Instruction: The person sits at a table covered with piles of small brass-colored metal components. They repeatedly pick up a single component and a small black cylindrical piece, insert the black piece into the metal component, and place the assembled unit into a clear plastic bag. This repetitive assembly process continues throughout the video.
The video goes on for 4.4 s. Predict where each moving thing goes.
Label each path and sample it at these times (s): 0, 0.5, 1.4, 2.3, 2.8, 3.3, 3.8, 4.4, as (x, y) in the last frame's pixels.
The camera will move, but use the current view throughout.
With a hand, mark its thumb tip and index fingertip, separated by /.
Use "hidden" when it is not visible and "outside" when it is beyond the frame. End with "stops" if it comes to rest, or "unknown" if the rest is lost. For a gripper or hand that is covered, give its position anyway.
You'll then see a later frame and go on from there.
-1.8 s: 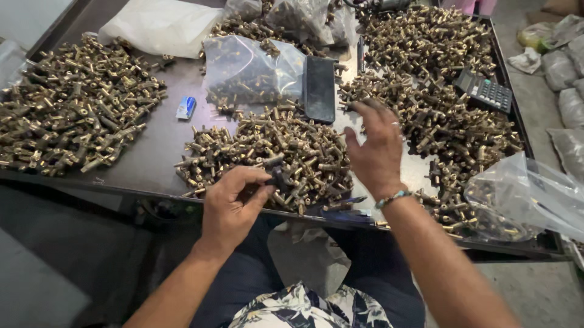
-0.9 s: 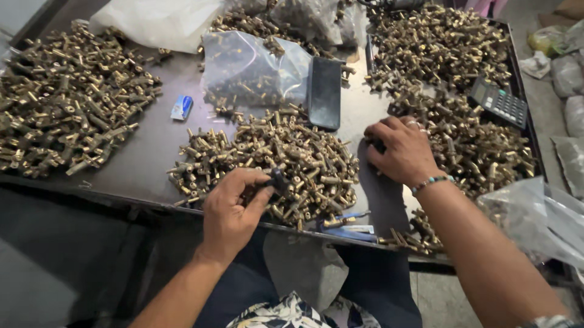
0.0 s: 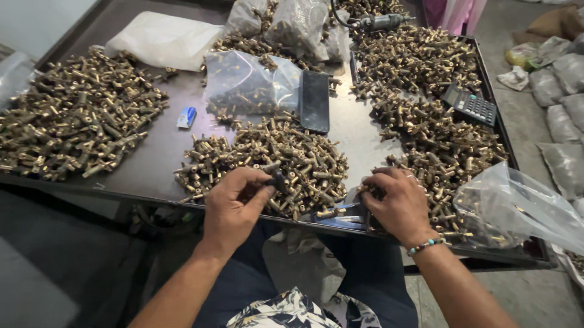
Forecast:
black round gauge tool: (277, 181) (294, 187) (323, 201) (321, 211) (307, 202) (280, 191) (309, 196) (316, 205)
brass valve fitting: hidden (406, 175) (339, 210) (335, 210) (325, 205) hidden hidden hidden
brass valve fitting: hidden (359, 171) (359, 171) (359, 171) (359, 171) (356, 175) (353, 179) (334, 206)
left hand: (270, 188)/(267, 180) (289, 197)/(286, 186) (312, 206)/(312, 194) (311, 208)/(317, 201) (297, 208)/(298, 201) (274, 198)/(272, 188) (299, 203)/(302, 191) (307, 205)/(310, 194)
right hand: (365, 195)/(367, 184) (426, 168)/(420, 166) (340, 220)/(347, 199) (340, 223)/(338, 212) (337, 207)/(333, 202) (354, 165)/(368, 159) (364, 176)/(363, 172) (333, 217)/(333, 205)

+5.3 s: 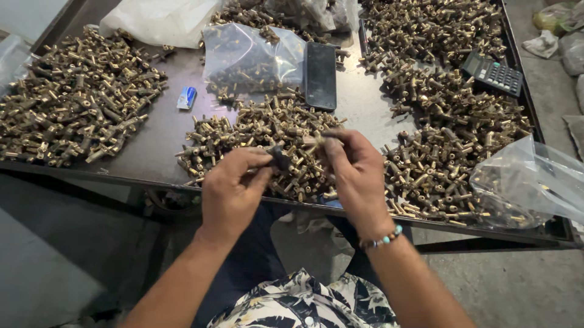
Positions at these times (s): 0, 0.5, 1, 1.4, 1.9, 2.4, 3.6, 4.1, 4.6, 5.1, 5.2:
black round gauge tool: (278, 160) (287, 166) (310, 173) (317, 170) (316, 186) (317, 186) (298, 171) (325, 179) (327, 184) (316, 188) (320, 190)
brass valve fitting: hidden (386, 159) (372, 150) (343, 168) (335, 186) (333, 185) hidden hidden hidden hidden hidden
brass valve fitting: hidden hidden hidden hidden hidden hidden (381, 159) (348, 175) (347, 185) (334, 188) (335, 192)
left hand: (270, 169)/(265, 157) (280, 177)/(278, 164) (301, 181)/(302, 168) (307, 179)/(308, 167) (304, 191)/(306, 178) (302, 191)/(305, 181) (286, 181)/(285, 170) (312, 188)/(313, 175) (313, 192)/(313, 179) (305, 193)/(311, 181) (306, 198)/(310, 184)
right hand: (329, 141)/(323, 135) (378, 167)/(387, 164) (373, 151)/(372, 149) (351, 173)/(348, 165) (336, 196)/(338, 186) (335, 185)/(333, 184) (372, 163)/(386, 152) (353, 178)/(358, 169) (351, 191)/(355, 180) (337, 199)/(344, 188) (341, 194)/(339, 189)

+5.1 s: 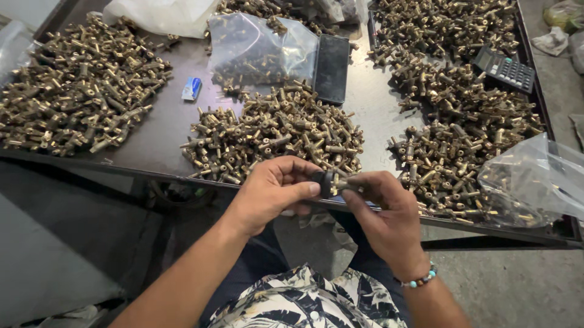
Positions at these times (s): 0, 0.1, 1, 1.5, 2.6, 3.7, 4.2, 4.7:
black round gauge tool: (325, 183) (329, 186) (304, 168) (324, 171) (328, 188) (310, 171) (322, 185) (322, 189)
brass valve fitting: hidden hidden (397, 147) (374, 161) (344, 190) hidden hidden hidden
left hand: (314, 188)/(320, 176) (315, 193)/(319, 180) (294, 177)/(294, 165) (312, 180)/(312, 168) (319, 191)/(323, 181) (300, 179)/(301, 157) (310, 191)/(314, 178) (312, 193)/(315, 180)
right hand: (346, 195)/(353, 184) (350, 191)/(348, 185) (394, 156)/(408, 145) (378, 166)/(379, 158) (347, 198)/(348, 190) (407, 168)/(418, 165) (382, 186)/(380, 174) (397, 179)/(391, 163)

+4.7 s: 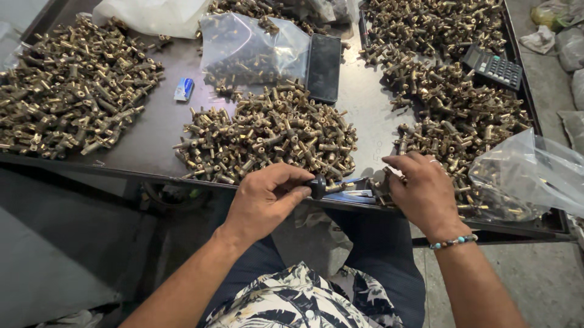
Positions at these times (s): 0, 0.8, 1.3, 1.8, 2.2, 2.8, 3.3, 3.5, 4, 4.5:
black round gauge tool: (317, 187) (336, 187) (332, 185) (330, 196) (329, 185) (290, 162) (317, 177) (331, 173) (338, 176) (329, 187)
brass valve fitting: (387, 178) (368, 180) (359, 187) (345, 195) (344, 188) hidden hidden hidden hidden hidden
brass valve fitting: hidden hidden (386, 166) (386, 166) (386, 166) (379, 165) (374, 165) (367, 168) (357, 184) (345, 186)
left hand: (306, 192)/(310, 179) (322, 194)/(326, 182) (319, 190)/(321, 179) (317, 193)/(321, 191) (311, 193)/(315, 183) (280, 170)/(279, 158) (306, 183)/(308, 169) (317, 181)/(320, 167) (324, 183)/(329, 169) (319, 185)/(323, 179)
right hand: (391, 176)/(385, 160) (386, 181)/(376, 170) (365, 193)/(360, 184) (348, 208)/(349, 196) (347, 187)/(341, 185) (350, 145)/(358, 114) (382, 168)/(389, 161) (373, 178)/(377, 169) (363, 194)/(362, 185) (355, 199)/(354, 191)

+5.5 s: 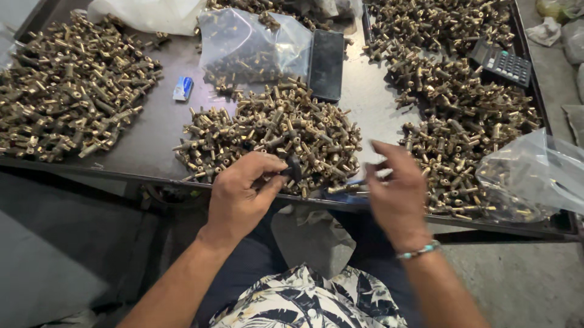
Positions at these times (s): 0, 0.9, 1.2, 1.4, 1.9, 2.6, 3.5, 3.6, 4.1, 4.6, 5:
black round gauge tool: (293, 169) (335, 173) (333, 181) (335, 188) (332, 193) (295, 171) (326, 181) (330, 180) (339, 176) (334, 188) (334, 190)
brass valve fitting: hidden (358, 177) (354, 184) (353, 189) (347, 193) hidden hidden hidden hidden hidden hidden
brass valve fitting: hidden hidden hidden hidden hidden hidden (395, 147) (388, 153) (365, 187) (348, 186) (347, 187)
left hand: (282, 179)/(281, 165) (322, 181)/(323, 168) (320, 187)/(324, 174) (320, 192)/(324, 180) (313, 197)/(317, 186) (284, 181)/(283, 168) (314, 188)/(317, 175) (319, 188)/(321, 175) (324, 183)/(328, 170) (323, 186)/(325, 180) (318, 196)/(321, 185)
right hand: (365, 163)/(371, 140) (366, 189)/(364, 176) (359, 195)/(357, 181) (354, 198)/(354, 185) (351, 195)/(345, 190) (372, 160)/(379, 138) (395, 141)/(398, 138) (394, 146)/(389, 140) (373, 170)/(366, 186) (353, 187)/(347, 184) (353, 185)/(350, 205)

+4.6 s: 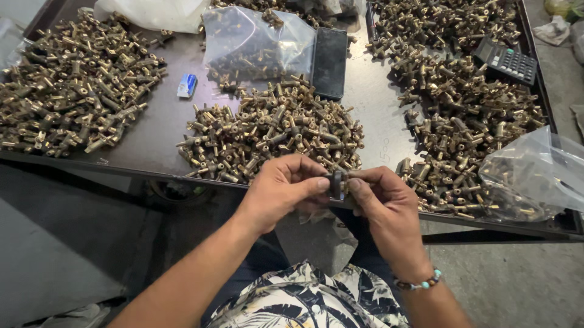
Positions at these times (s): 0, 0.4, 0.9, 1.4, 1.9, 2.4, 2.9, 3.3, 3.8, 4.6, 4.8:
black round gauge tool: (335, 185) (335, 186) (305, 168) (323, 180) (339, 171) (342, 184) (339, 192) (342, 192) (317, 181) (305, 167) (316, 170)
brass valve fitting: (402, 169) (402, 169) (402, 169) (401, 170) (364, 172) (360, 189) (354, 193) (355, 193) (331, 185) hidden hidden
left hand: (324, 183)/(326, 177) (320, 193)/(322, 182) (296, 177)/(294, 166) (312, 186)/(311, 173) (327, 179)/(326, 167) (326, 191)/(331, 177) (327, 193)/(329, 185) (322, 198)/(326, 187) (301, 187)/(303, 174) (293, 175)/(294, 164) (306, 178)/(306, 166)
right hand: (354, 184)/(349, 181) (355, 182)/(352, 203) (336, 165)/(350, 136) (413, 174)/(400, 160) (372, 186)/(370, 177) (361, 197)/(360, 189) (354, 203)/(357, 189) (355, 199)/(349, 206) (334, 184)/(335, 195) (424, 182)/(411, 170) (405, 171)/(407, 162)

